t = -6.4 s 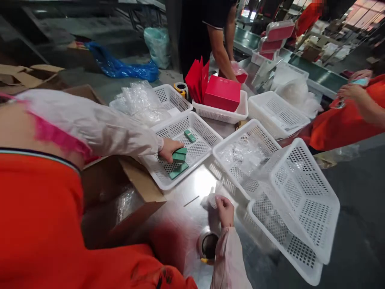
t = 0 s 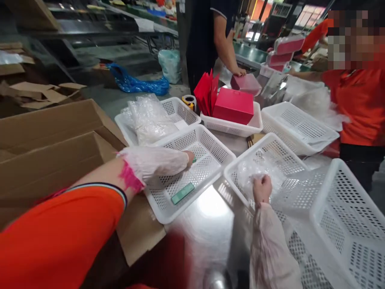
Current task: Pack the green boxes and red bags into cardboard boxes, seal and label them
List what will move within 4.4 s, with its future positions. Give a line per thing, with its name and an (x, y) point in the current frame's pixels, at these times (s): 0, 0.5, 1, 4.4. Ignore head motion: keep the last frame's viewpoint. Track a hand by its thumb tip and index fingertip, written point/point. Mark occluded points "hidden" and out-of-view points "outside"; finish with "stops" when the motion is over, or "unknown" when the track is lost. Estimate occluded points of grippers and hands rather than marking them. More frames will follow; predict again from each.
small green box: (182, 193) (177, 192) (163, 192) hidden
clear bubble wrap bag: (257, 175) (214, 239) (214, 239) outside
right hand: (254, 180)/(251, 177) (232, 250)/(237, 237) (195, 213)/(202, 215) unknown

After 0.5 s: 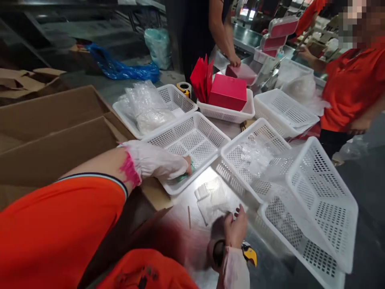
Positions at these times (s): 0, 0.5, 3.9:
small green box: (183, 166) (179, 157) hidden
clear bubble wrap bag: (212, 201) (212, 201) outside
right hand: (229, 210)/(233, 202) (197, 187)/(203, 189) outside

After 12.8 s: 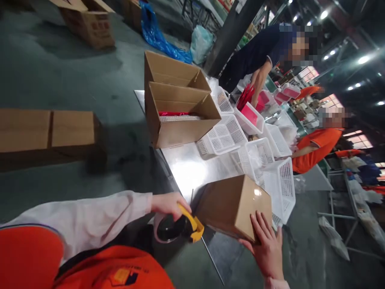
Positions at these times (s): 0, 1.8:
yellow tape dispenser: (176, 225) (192, 187)
left hand: (180, 218)/(193, 213) (189, 188)/(200, 185)
right hand: (240, 233)/(249, 212) (230, 201)/(239, 188)

